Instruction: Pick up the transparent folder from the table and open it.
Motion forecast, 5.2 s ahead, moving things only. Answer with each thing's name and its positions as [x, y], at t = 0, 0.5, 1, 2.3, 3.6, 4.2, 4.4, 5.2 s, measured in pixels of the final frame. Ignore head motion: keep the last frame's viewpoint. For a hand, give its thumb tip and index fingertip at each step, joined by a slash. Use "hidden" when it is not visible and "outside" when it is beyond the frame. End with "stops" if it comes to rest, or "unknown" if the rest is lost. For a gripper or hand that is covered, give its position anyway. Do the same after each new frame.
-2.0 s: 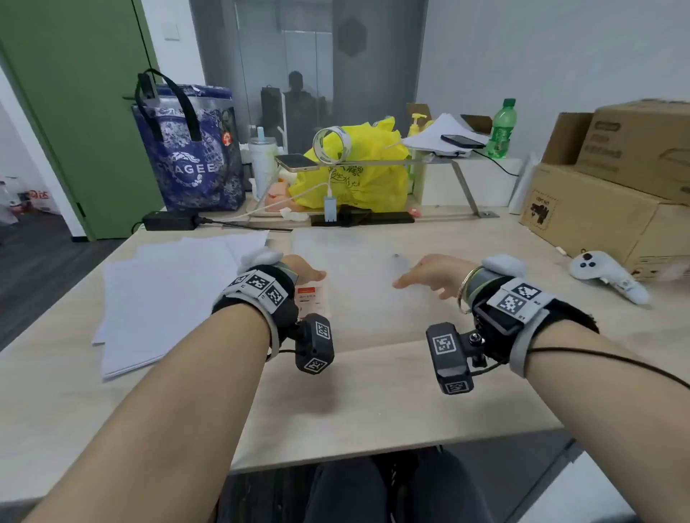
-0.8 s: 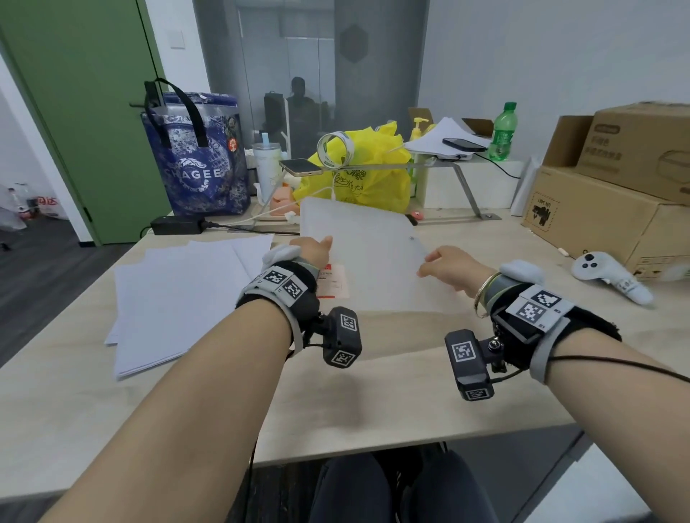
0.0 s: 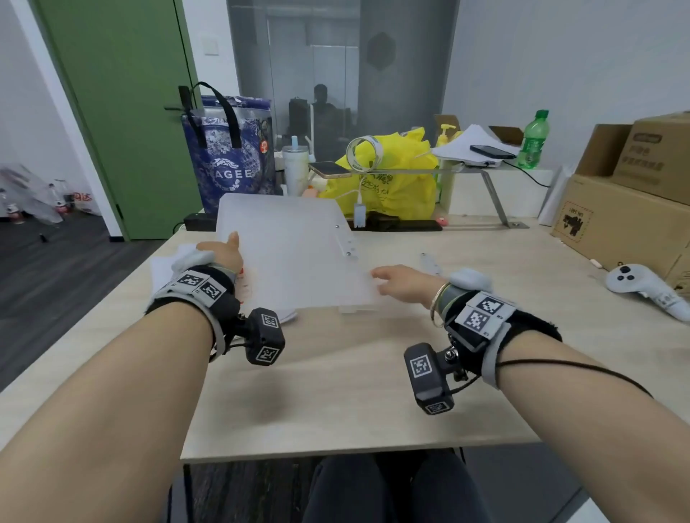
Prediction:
transparent plastic folder: [296, 254] [307, 258] [376, 274] [416, 282] [452, 266] [482, 280] [489, 268] [422, 254]
transparent plastic folder: [397, 270] [426, 273] [488, 274] [521, 252] [537, 261] stops
left hand: [236, 235]/[207, 257] [243, 243]/[231, 251] [327, 253]/[307, 278] [384, 274]/[358, 276] [425, 291]/[402, 286] [466, 302]/[444, 298] [472, 301]/[445, 296] [423, 164]/[406, 191]
right hand: [382, 290]/[373, 276] [386, 310]/[407, 301] [444, 313]/[454, 286] [488, 280]/[502, 285] [498, 268]/[524, 266] [540, 282]/[568, 273] [540, 265]/[564, 257] [414, 166]/[403, 186]

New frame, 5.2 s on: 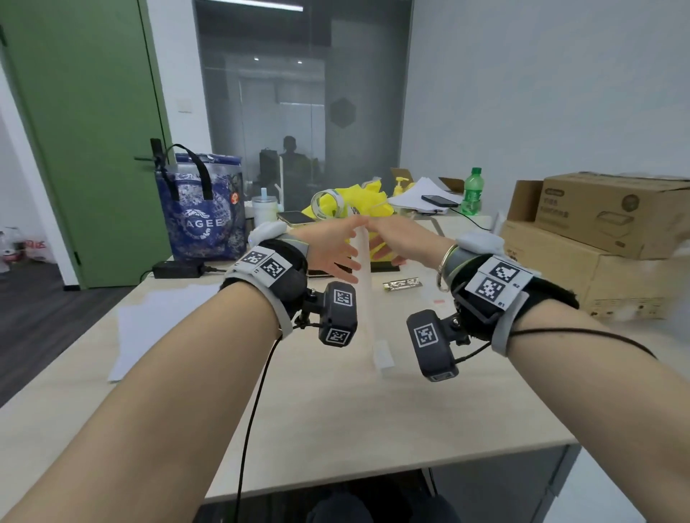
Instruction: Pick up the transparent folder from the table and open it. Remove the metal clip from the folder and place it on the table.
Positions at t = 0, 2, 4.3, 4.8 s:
transparent plastic folder: [375, 293] [328, 326] [323, 330] [323, 331]
left hand: [371, 220]/[361, 240] [261, 341]/[260, 329] [319, 365]/[291, 354] [324, 370]/[294, 356]
right hand: [363, 221]/[356, 237] [369, 351]/[382, 322] [356, 356]/[371, 323] [356, 355]/[372, 322]

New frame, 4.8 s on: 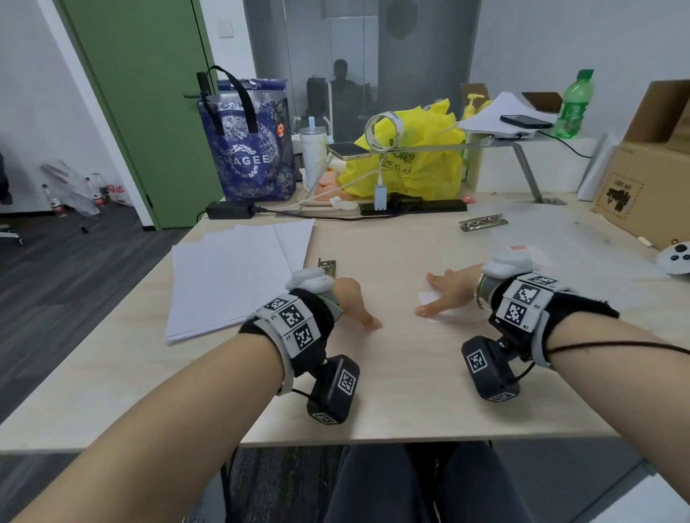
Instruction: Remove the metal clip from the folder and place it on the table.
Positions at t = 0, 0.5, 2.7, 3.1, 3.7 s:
transparent plastic folder: [377, 278] [378, 279] [379, 268] [343, 275] [351, 277]
metal lever clip: [327, 270] [327, 270] hidden hidden [262, 271]
right hand: [416, 307]/[434, 270] [417, 308]/[434, 269] [415, 308]/[432, 275] [405, 316]/[420, 276] [409, 299]/[428, 262]

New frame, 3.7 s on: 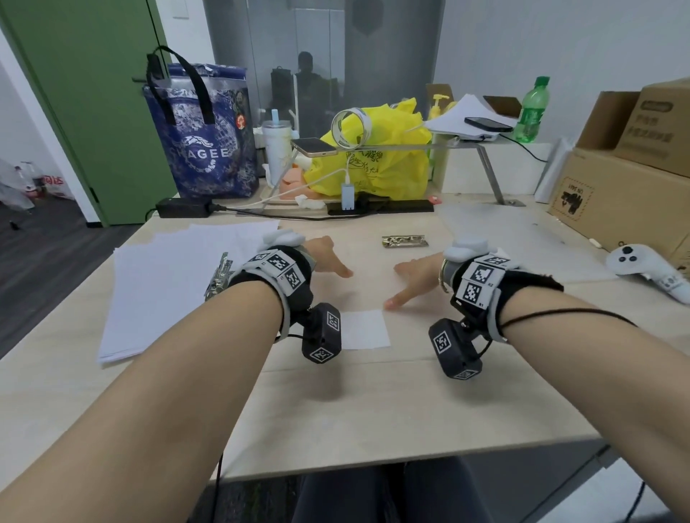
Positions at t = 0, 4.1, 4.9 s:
transparent plastic folder: [318, 283] [329, 286] [367, 268]
right hand: [378, 305]/[397, 265] [451, 279]/[485, 276] [486, 262]/[521, 258]

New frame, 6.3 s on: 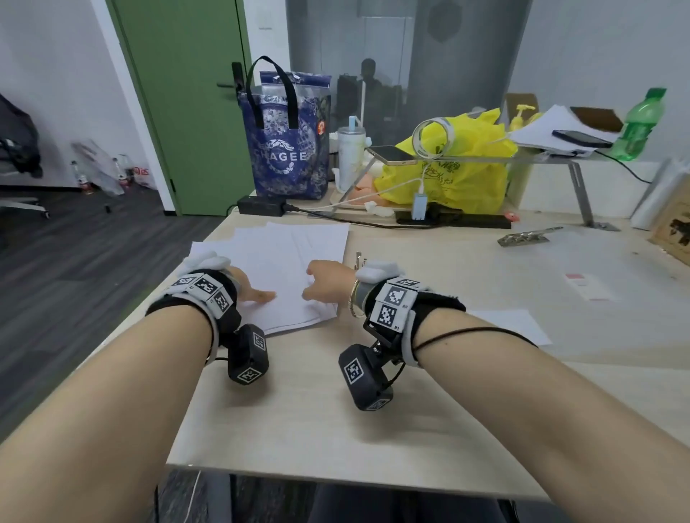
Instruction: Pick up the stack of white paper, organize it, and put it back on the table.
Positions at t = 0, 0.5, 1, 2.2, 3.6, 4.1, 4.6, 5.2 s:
stack of white paper: [275, 278] [271, 278] [275, 274] [302, 263] [467, 298] [490, 189] [496, 178] [515, 182]
left hand: [276, 288]/[235, 286] [260, 276]/[229, 274] [271, 286]/[234, 291] [293, 283]/[261, 280] [398, 288]/[391, 283] [395, 228]/[395, 209] [394, 229]/[390, 202] [419, 190]/[411, 180]
right hand: [307, 291]/[313, 278] [302, 295]/[314, 287] [310, 290]/[316, 283] [354, 248]/[353, 239] [512, 313]/[509, 314] [508, 234]/[520, 226] [530, 203]/[525, 199] [538, 180]/[539, 162]

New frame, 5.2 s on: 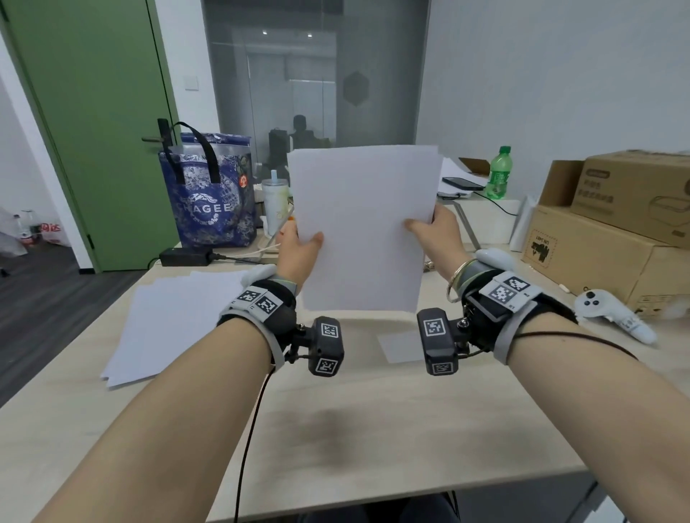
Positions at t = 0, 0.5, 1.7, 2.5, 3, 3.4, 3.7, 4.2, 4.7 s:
stack of white paper: [364, 229] [368, 243] [361, 288] [340, 321] stops
left hand: [322, 235]/[315, 226] [318, 241]/[308, 227] [309, 294]/[307, 292] [283, 298]/[284, 305] [286, 276]/[285, 294] [290, 301]/[286, 306] [289, 317]/[278, 302] [284, 335]/[281, 307] [291, 336]/[275, 288]
right hand: [409, 222]/[410, 207] [417, 234]/[418, 220] [400, 276]/[401, 274] [378, 304]/[383, 305] [379, 291]/[387, 299] [378, 302]/[391, 300] [378, 307]/[392, 305] [380, 299]/[391, 300] [379, 306]/[393, 293]

